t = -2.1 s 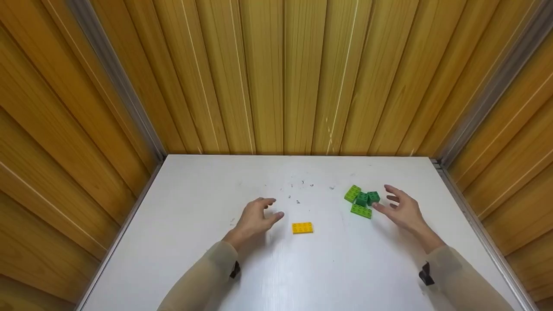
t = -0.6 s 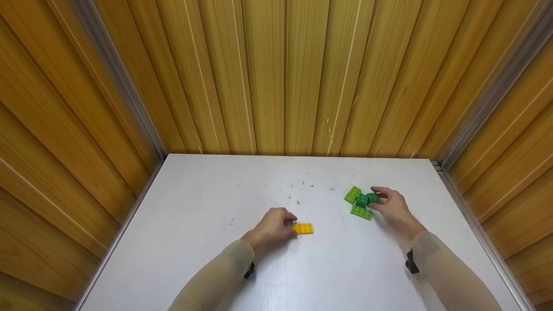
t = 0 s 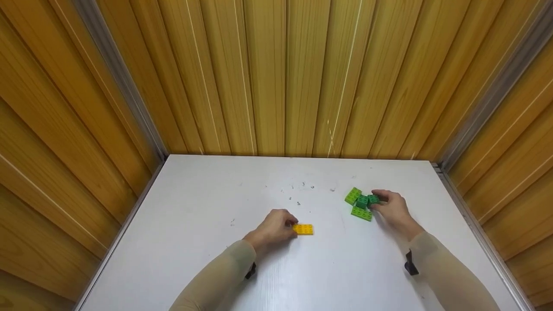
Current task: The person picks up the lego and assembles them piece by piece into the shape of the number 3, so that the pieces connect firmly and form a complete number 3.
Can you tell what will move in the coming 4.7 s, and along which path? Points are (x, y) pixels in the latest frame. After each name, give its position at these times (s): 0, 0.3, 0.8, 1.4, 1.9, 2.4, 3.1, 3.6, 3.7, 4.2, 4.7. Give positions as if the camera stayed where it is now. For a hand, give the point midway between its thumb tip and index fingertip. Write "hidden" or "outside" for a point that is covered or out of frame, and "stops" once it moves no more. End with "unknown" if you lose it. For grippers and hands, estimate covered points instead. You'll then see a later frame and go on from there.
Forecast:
dark green square lego brick: (373, 200) (373, 200) (374, 199) (377, 195) (374, 192) (365, 192) (348, 197) (338, 202) (335, 202) (327, 209) (321, 213)
right hand: (376, 201) (377, 201) (377, 201) (382, 196) (377, 193) (370, 193) (353, 197) (342, 203) (340, 204) (332, 211) (324, 216)

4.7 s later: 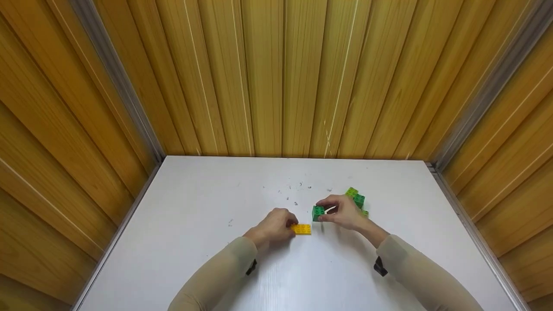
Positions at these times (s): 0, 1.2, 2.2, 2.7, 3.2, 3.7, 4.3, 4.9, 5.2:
dark green square lego brick: (318, 213) (308, 222) stops
left hand: (300, 232) (302, 230) (309, 222) stops
right hand: (321, 215) (312, 223) stops

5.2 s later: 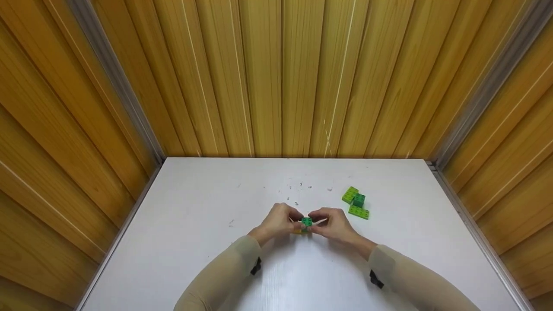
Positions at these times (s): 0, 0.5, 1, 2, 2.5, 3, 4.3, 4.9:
lime green rectangular lego brick: (350, 194) (350, 194) (350, 194) (350, 194) (350, 194) (349, 196) (338, 200) (336, 193)
right hand: (312, 226) (317, 218) (326, 208) (345, 196) (350, 194) (350, 195) (345, 200) (344, 195)

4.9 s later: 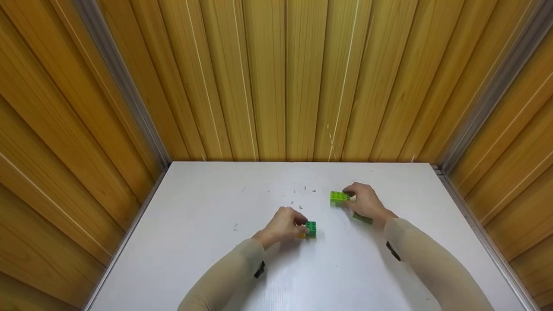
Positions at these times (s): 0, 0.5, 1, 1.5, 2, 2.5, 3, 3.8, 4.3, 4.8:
lime green rectangular lego brick: (340, 198) (335, 196) (334, 197) (330, 202) (324, 206) (318, 210) (312, 214) (308, 217) (307, 220) (306, 222)
left hand: (313, 230) (313, 230) (313, 229) (314, 229) (314, 224) (313, 215) (314, 215) (309, 220) (308, 223) (308, 226)
right hand: (348, 200) (343, 199) (342, 200) (338, 206) (332, 209) (324, 213) (319, 216) (317, 220) (316, 224) (315, 225)

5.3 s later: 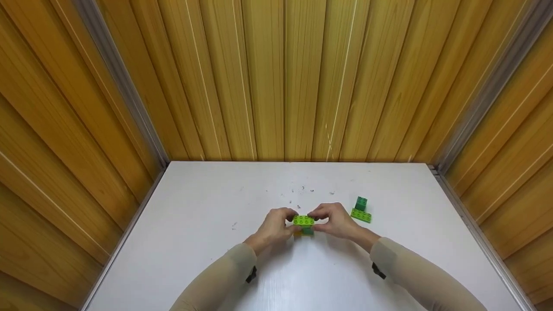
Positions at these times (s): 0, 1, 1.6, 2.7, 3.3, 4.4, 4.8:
right hand: (313, 224) (313, 225) (315, 225) (337, 214) (355, 206) (367, 202) (366, 204)

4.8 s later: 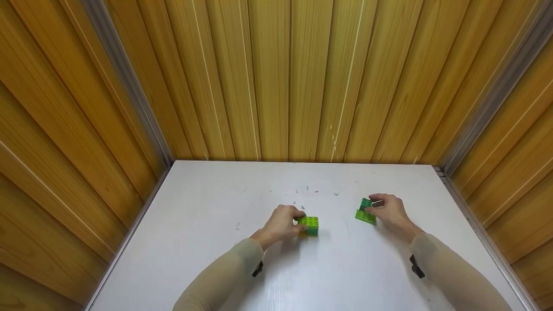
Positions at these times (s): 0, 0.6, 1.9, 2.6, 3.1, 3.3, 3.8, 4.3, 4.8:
dark green square lego brick: (365, 204) (366, 205) (359, 201) (347, 199) (338, 201) (334, 203) (325, 207) (316, 211) (315, 214)
left hand: (311, 225) (311, 225) (311, 225) (311, 224) (312, 221) (312, 217) (316, 212) (318, 211) (320, 214)
right hand: (371, 206) (372, 208) (367, 202) (355, 200) (346, 203) (341, 205) (331, 210) (323, 213) (321, 216)

